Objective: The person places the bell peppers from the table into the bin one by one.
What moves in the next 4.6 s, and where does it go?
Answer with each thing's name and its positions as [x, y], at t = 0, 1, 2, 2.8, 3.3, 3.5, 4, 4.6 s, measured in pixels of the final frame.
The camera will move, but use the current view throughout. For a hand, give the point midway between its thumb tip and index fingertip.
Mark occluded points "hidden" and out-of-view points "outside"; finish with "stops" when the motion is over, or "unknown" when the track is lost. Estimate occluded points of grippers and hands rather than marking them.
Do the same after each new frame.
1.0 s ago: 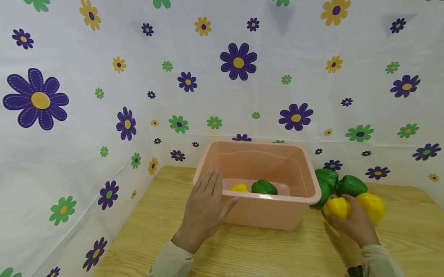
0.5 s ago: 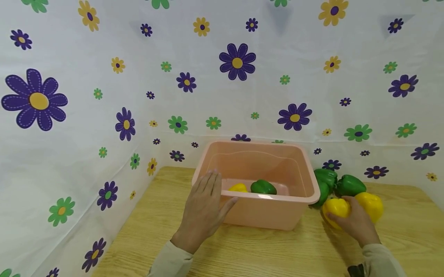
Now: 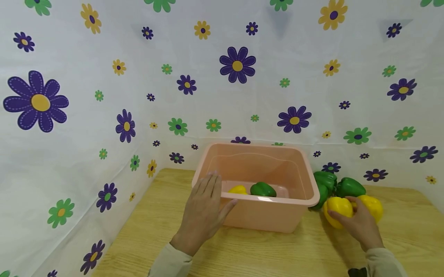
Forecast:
yellow bell pepper: [337, 211] [347, 178] [322, 173] [319, 174] [317, 173] stops
right hand: [324, 198] [339, 172] [315, 170] [310, 170] [308, 170] stops

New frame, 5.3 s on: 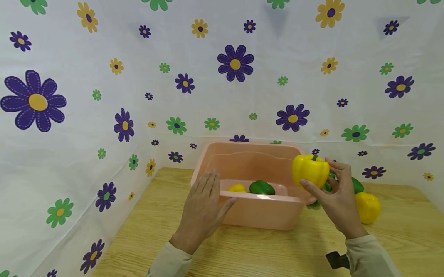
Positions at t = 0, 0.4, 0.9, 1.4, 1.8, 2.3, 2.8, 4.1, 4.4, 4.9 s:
yellow bell pepper: [311, 172] [310, 172] [309, 172] [308, 172] [308, 172] [281, 189] [281, 189] hidden hidden hidden
right hand: [303, 169] [302, 168] [302, 168] [300, 168] [300, 167] [298, 168] [298, 169] [343, 175] [343, 191] [344, 196]

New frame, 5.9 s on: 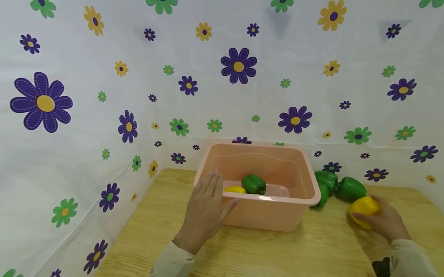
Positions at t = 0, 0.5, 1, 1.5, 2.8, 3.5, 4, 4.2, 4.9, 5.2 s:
yellow bell pepper: [365, 211] [376, 191] [362, 170] [343, 166] [325, 169] [323, 169] stops
right hand: [348, 198] [361, 180] [347, 163] [330, 162] [314, 166] [312, 166] stops

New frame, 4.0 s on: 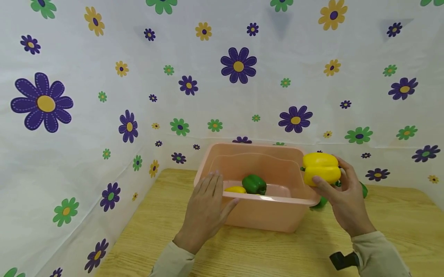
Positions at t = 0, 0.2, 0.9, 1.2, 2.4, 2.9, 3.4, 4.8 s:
yellow bell pepper: [321, 169] [321, 170] [320, 169] [320, 169] [318, 169] [316, 170] [315, 170] [277, 187]

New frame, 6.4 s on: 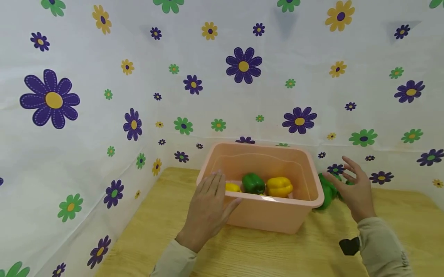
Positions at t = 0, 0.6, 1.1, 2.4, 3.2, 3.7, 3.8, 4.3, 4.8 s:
green bell pepper: [326, 197] [325, 194] [327, 195] [338, 182] [329, 160] [314, 164] stops
right hand: [321, 161] [308, 185] [308, 189] [326, 177] [324, 159] [309, 161] [308, 161] stops

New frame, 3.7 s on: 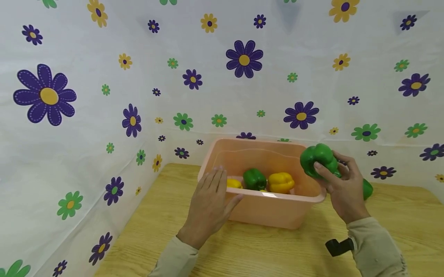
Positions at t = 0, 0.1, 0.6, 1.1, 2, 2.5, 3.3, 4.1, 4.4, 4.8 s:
green bell pepper: [319, 162] [319, 161] [317, 161] [315, 161] [312, 161] [308, 161] hidden hidden hidden hidden
right hand: [310, 157] [310, 157] [308, 156] [307, 156] [304, 156] [303, 157] [303, 156] [338, 143] [344, 148] [344, 165]

